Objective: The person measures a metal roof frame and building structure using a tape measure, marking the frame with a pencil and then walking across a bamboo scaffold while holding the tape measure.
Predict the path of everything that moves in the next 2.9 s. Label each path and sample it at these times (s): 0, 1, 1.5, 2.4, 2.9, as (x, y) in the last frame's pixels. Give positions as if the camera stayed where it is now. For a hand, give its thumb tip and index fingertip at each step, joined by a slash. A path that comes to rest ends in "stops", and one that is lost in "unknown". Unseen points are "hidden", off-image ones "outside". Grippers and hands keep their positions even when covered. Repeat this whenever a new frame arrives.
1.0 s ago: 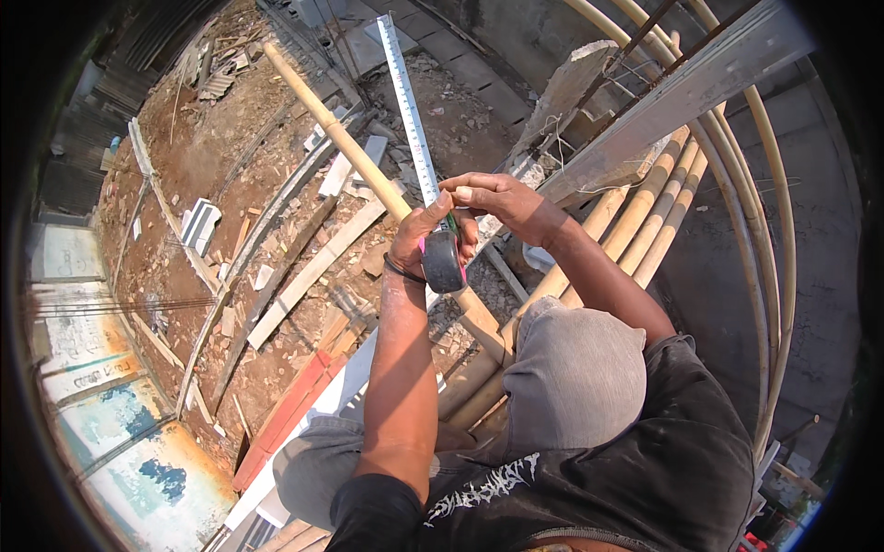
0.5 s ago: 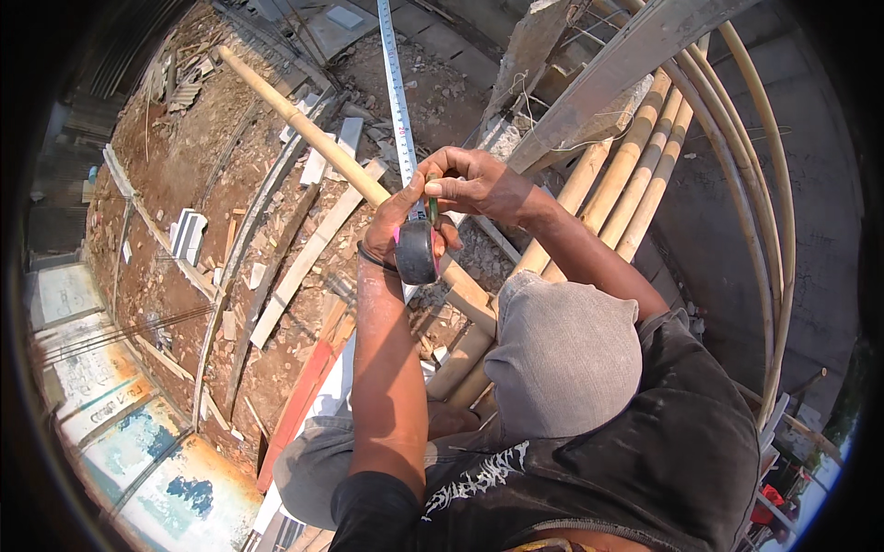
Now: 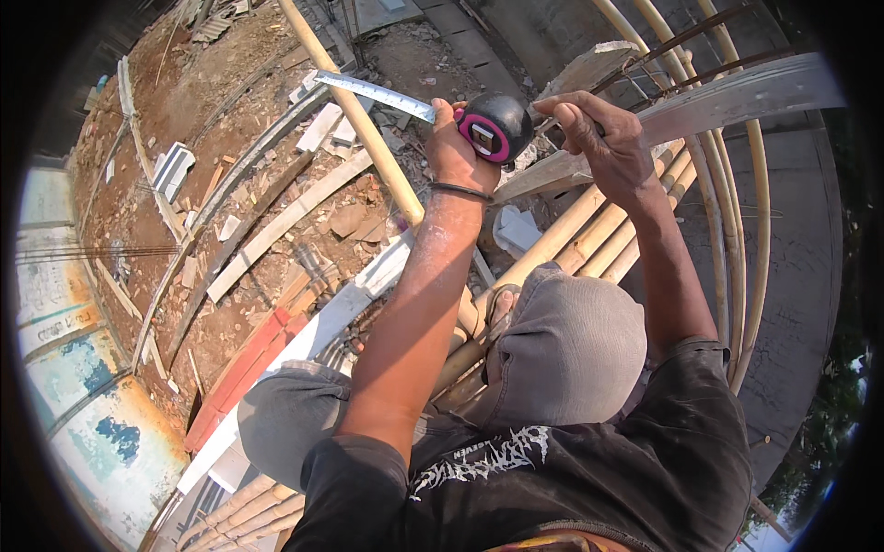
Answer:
black and pink tape measure: (495, 128) (552, 91) (530, 107) (537, 129) (534, 131)
left hand: (436, 100)/(467, 105) (520, 111)/(506, 103) (544, 136)/(541, 100) (551, 155)/(534, 98) (546, 144)/(551, 113)
right hand: (553, 117)/(546, 116) (564, 106)/(581, 82) (550, 135)/(549, 107) (548, 145)/(541, 115) (549, 137)/(545, 123)

